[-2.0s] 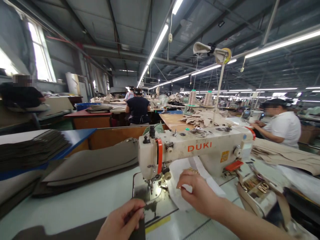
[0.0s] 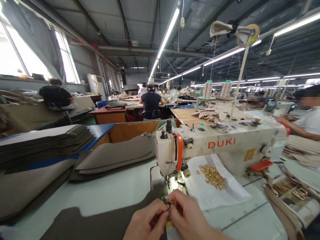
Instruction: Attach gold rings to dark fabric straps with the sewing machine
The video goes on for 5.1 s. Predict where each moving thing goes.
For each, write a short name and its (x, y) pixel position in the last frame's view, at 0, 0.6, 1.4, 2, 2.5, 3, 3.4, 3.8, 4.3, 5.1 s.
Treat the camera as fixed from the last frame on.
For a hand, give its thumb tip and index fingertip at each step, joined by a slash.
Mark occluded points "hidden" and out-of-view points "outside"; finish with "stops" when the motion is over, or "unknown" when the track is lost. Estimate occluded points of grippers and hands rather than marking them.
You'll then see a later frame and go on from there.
dark fabric panel: (102, 226) (102, 226) (102, 226) (102, 226) (102, 226) outside outside outside outside outside
short dark fabric strap: (167, 207) (163, 205) (164, 212) (166, 204) (165, 202) (167, 209) (163, 212) (164, 210) stops
small gold ring: (169, 205) (165, 205) (163, 212) (164, 207) (163, 204) (162, 214) (160, 215) hidden hidden hidden
right hand: (170, 211)/(168, 212) (164, 207)/(167, 205) (164, 225)/(167, 212) (170, 209)/(171, 213) (168, 206)/(168, 209) (170, 214)/(170, 215) (167, 212)/(166, 215) (167, 210)/(166, 216) (165, 207)/(167, 211) (172, 214)/(172, 217)

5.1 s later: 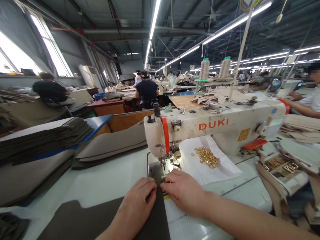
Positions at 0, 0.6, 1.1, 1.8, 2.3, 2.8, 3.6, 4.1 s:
dark fabric panel: (105, 219) (107, 218) (110, 213) (111, 210) (110, 211) (112, 205) (127, 179) (125, 183)
short dark fabric strap: (158, 187) (160, 187) (160, 189) (161, 188) (159, 186) (162, 182) (164, 166) (164, 167)
left hand: (153, 188)/(159, 192) (155, 187)/(159, 192) (155, 187)/(159, 192) (157, 186)/(161, 191) (156, 188)/(162, 190) (156, 183)/(164, 185) (161, 165)/(166, 166) (161, 165)/(166, 167)
right hand: (165, 191)/(165, 194) (169, 196)/(168, 196) (164, 213)/(167, 209) (163, 214)/(165, 213) (163, 210)/(162, 201) (165, 199)/(165, 197) (168, 177)/(169, 179) (168, 179)/(169, 179)

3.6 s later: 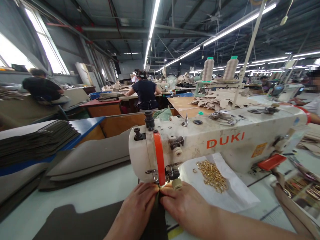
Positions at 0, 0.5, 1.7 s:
dark fabric panel: (102, 223) (100, 230) (100, 224)
left hand: (155, 193)/(162, 192) (155, 192)/(161, 193) (150, 204)/(159, 193)
right hand: (163, 206)/(165, 208) (165, 208)/(165, 209) (162, 219)/(163, 216)

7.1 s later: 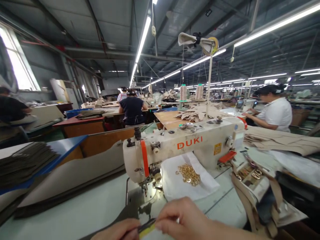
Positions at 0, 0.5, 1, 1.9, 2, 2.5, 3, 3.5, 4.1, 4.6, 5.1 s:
short dark fabric strap: (146, 225) hidden hidden (139, 214) (140, 215) (138, 219) (131, 221) (136, 229) (138, 218) (136, 220) (140, 215)
small gold ring: hidden hidden (167, 190) (143, 213) (142, 214) (141, 217) (136, 217) (133, 231) (135, 222) (134, 224) (137, 219)
right hand: (159, 221)/(158, 224) (180, 176)/(177, 179) (166, 191)/(168, 191) (141, 213)/(144, 210) (140, 214)/(144, 212) (143, 220)/(142, 220) (134, 218)/(138, 217) outside/(136, 228) (138, 223)/(143, 222) (137, 224)/(138, 221) (144, 219)/(142, 224)

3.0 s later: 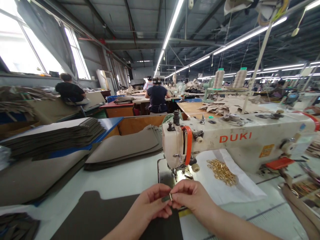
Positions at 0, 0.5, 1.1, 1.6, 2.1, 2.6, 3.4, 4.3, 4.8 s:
dark fabric panel: (115, 217) (115, 217) (115, 217) (115, 217) (115, 217) (115, 217) (115, 217) (114, 235) (117, 238)
short dark fabric strap: (166, 198) (170, 206) (173, 198) (172, 199) (174, 196) (172, 196) (173, 198) (170, 196) (173, 193)
small gold ring: (171, 197) (168, 207) (171, 200) (170, 202) (171, 198) (169, 198) (171, 201) (166, 197) hidden
left hand: (172, 199)/(169, 195) (166, 210)/(166, 209) (172, 203)/(167, 202) (169, 204)/(168, 204) (168, 204)/(171, 199) (167, 202)/(170, 198) (170, 204)/(173, 202) (159, 202)/(166, 193) (170, 197)/(173, 203)
right hand: (171, 197)/(171, 196) (170, 218)/(172, 206) (174, 203)/(178, 203) (173, 203)/(173, 201) (178, 200)/(176, 204) (177, 198)/(175, 204) (178, 202)/(176, 206) (170, 195)/(174, 201) (175, 195)/(175, 200)

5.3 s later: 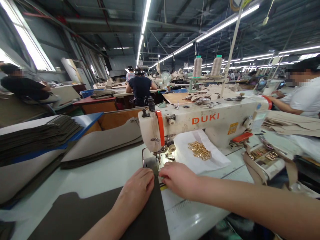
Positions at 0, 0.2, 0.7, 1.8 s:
dark fabric panel: (100, 215) (101, 210) (101, 202) (103, 200)
right hand: (164, 183)/(163, 187) (170, 203)/(163, 198) (169, 203)/(169, 202) (156, 200)/(155, 199)

